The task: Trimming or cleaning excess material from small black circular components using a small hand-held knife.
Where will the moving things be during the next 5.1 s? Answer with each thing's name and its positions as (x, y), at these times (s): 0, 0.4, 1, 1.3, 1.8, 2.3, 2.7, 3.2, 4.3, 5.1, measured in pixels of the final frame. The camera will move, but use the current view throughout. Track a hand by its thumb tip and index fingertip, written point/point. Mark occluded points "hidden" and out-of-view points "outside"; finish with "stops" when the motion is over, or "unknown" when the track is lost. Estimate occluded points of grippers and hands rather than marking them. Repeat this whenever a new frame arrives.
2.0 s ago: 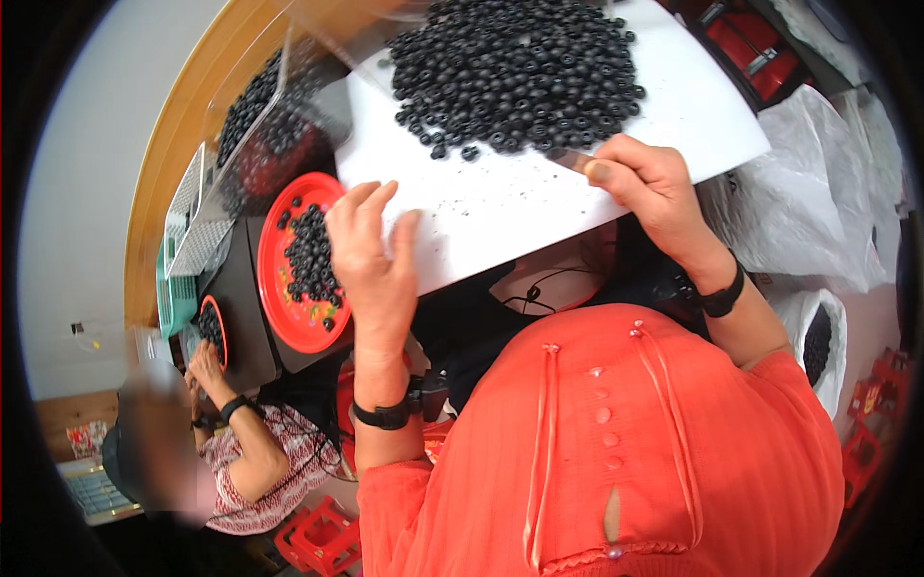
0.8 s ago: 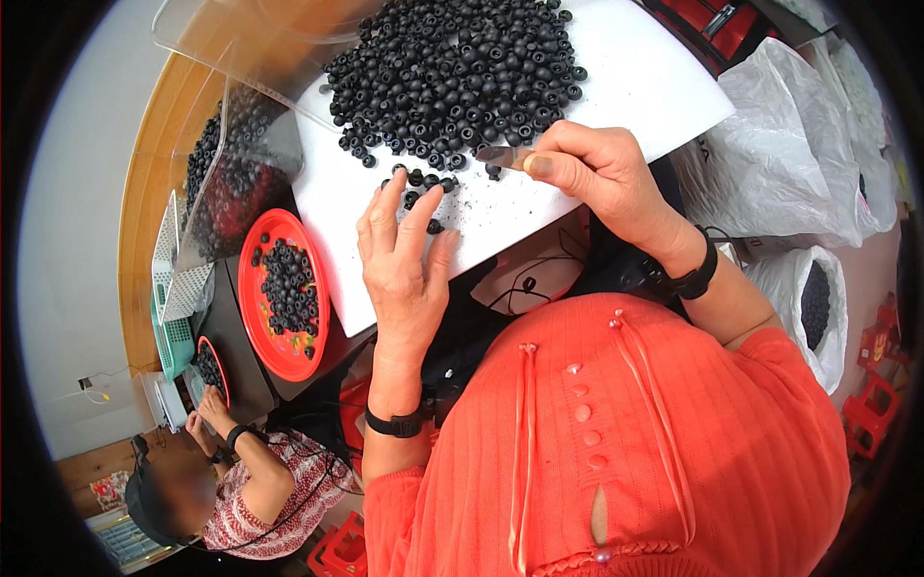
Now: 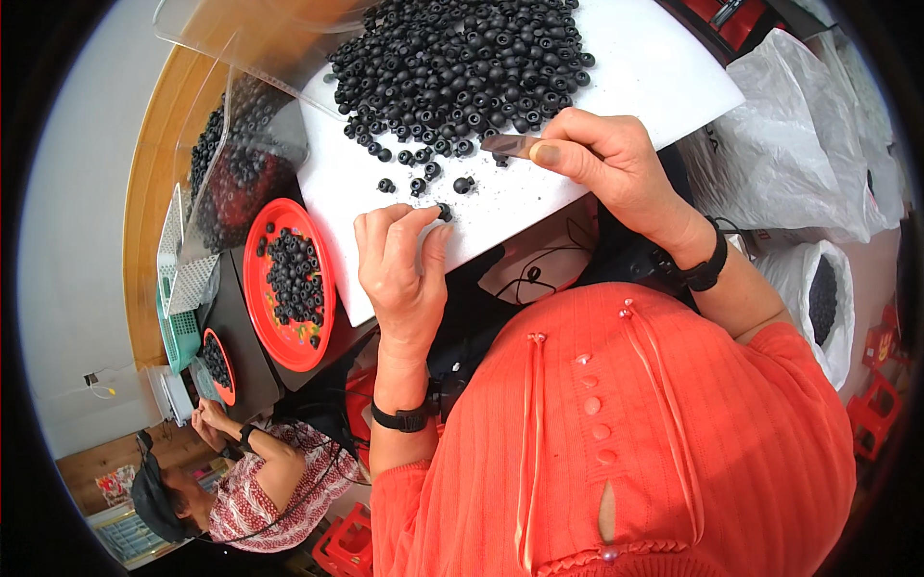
small knife: (520, 146) (517, 149) (514, 152) (513, 152) (586, 173) (613, 173) (513, 179) (487, 176) (480, 180) (479, 179)
left hand: (442, 226)/(431, 214) (431, 220)/(424, 206) (426, 224)/(426, 201) (423, 232)/(421, 206) (435, 214)/(432, 200) (436, 216)/(437, 199) (456, 217)/(456, 194) (443, 204)/(453, 175) (436, 199)/(446, 166) (440, 199)/(449, 165)
right hand: (535, 154)/(541, 162) (534, 155)/(541, 162) (533, 160)/(537, 164) (534, 161)/(537, 165) (624, 181)/(608, 167) (634, 181)/(634, 167) (538, 185)/(562, 179) (505, 183)/(536, 179) (496, 187)/(533, 181) (498, 188)/(533, 182)

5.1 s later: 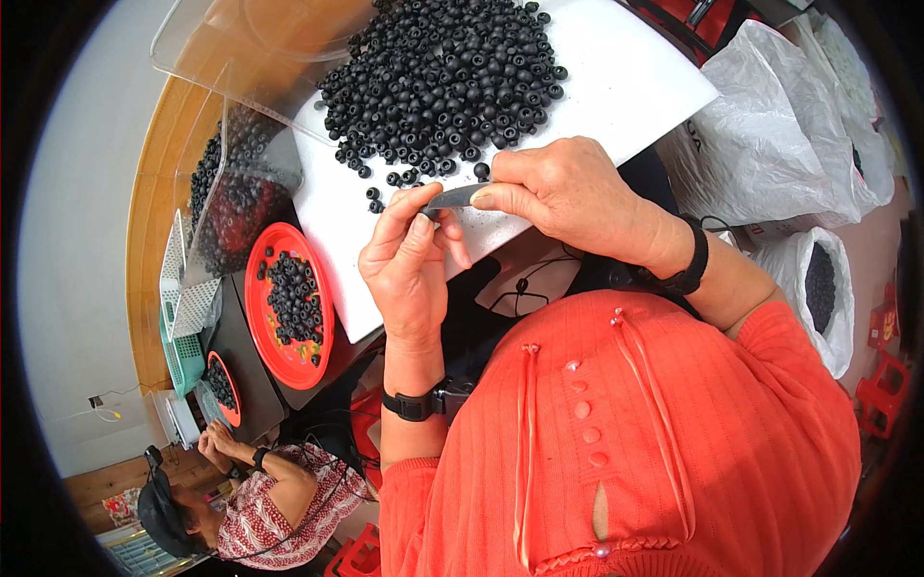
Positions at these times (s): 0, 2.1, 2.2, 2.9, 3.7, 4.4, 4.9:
small knife: (462, 196) (501, 181) (505, 179) (501, 182) (495, 178) (466, 199) (465, 199)
small black round component: (375, 206) (375, 206) (375, 206) (367, 209) (390, 237) (437, 226) (436, 220)
left hand: (426, 217)/(433, 184) (318, 271)/(311, 260) (331, 262)/(323, 252) (369, 214)/(363, 207) (394, 246)/(390, 230) (429, 227)/(434, 202) (430, 225)/(432, 188)
right hand: (480, 203)/(515, 195) (518, 186)/(534, 193) (519, 186)/(535, 192) (519, 190)/(530, 195) (510, 188)/(529, 192) (481, 206)/(517, 199) (482, 205)/(523, 199)

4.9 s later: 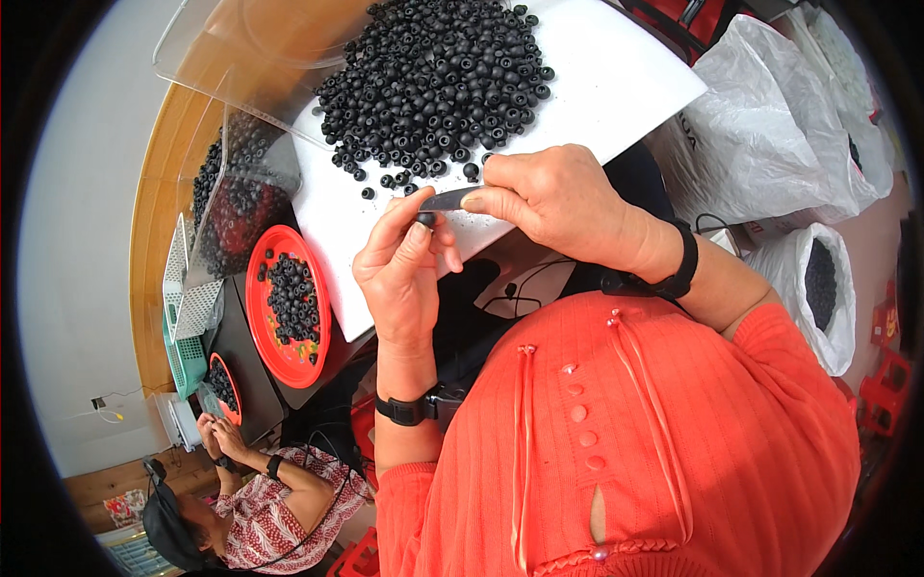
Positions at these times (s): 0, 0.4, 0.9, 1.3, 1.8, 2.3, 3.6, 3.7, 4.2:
small knife: (455, 199) (454, 203) (455, 205) (454, 213) (460, 201) (458, 204) (459, 208) (460, 207) (492, 202)
left hand: (422, 224)/(424, 188) (422, 226)/(422, 189) (421, 227)/(426, 191) (422, 223)/(428, 196) (422, 226)/(426, 193) (422, 228)/(427, 194) (425, 229)/(436, 197) (422, 226)/(431, 193) (424, 234)/(433, 207)
right hand: (471, 204)/(512, 198) (472, 206)/(510, 200) (473, 209)/(510, 199) (474, 213)/(508, 202) (477, 206)/(508, 196) (476, 207)/(511, 199) (475, 214)/(509, 204) (475, 213)/(509, 202) (505, 203)/(529, 202)

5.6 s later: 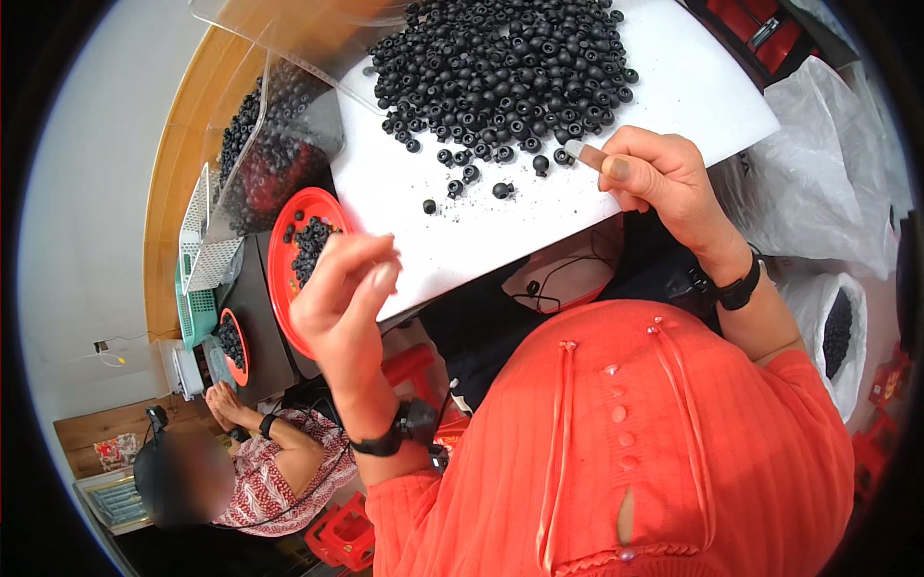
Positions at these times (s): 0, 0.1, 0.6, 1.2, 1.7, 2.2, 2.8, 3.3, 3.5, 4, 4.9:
small knife: (591, 156) (587, 155) (590, 152) (603, 163) (610, 151) (559, 159) (562, 169) (586, 159) (606, 159) (725, 128) (812, 52)
small black round component: (429, 206) (429, 206) (429, 206) (429, 206) (412, 235) (466, 227) (564, 215) hidden hidden hidden hidden
left hand: (394, 274)/(388, 251) (387, 395)/(390, 384) unknown
right hand: (605, 164)/(606, 189) (599, 163)/(602, 190) (603, 162)/(602, 187) (611, 165)/(612, 190) (618, 155)/(619, 180) (579, 166)/(566, 177) (562, 206)/(564, 193) (596, 200)/(626, 181) (625, 181)/(652, 173) (734, 176)/(739, 161) (801, 48)/(805, 53)

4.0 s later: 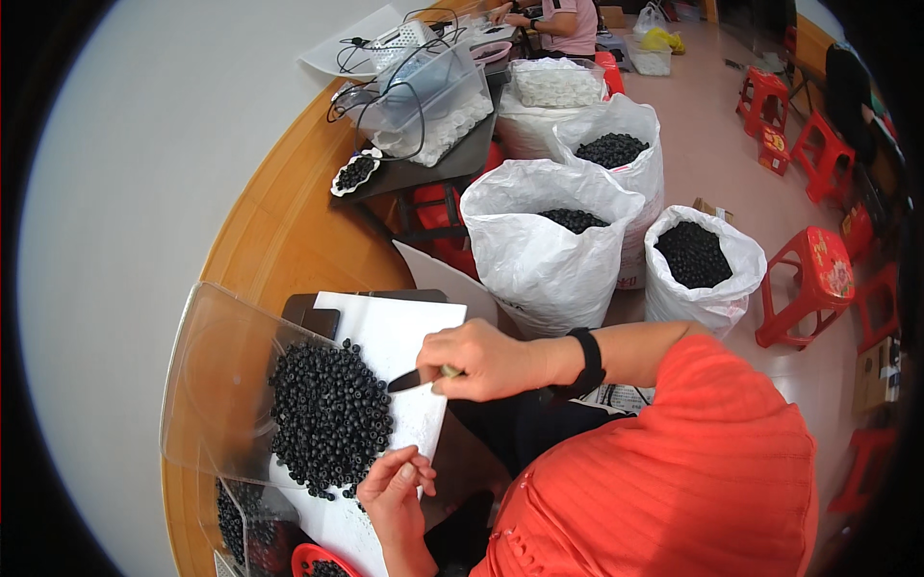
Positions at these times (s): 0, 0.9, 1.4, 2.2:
small knife: (413, 378) (463, 188) (455, 125) (398, 205)
left hand: (408, 465)/(409, 448) (386, 514)/(385, 492) stops
right hand: (441, 389)/(436, 380) (456, 199)/(462, 195) (448, 147)/(455, 149) (411, 219)/(408, 207)

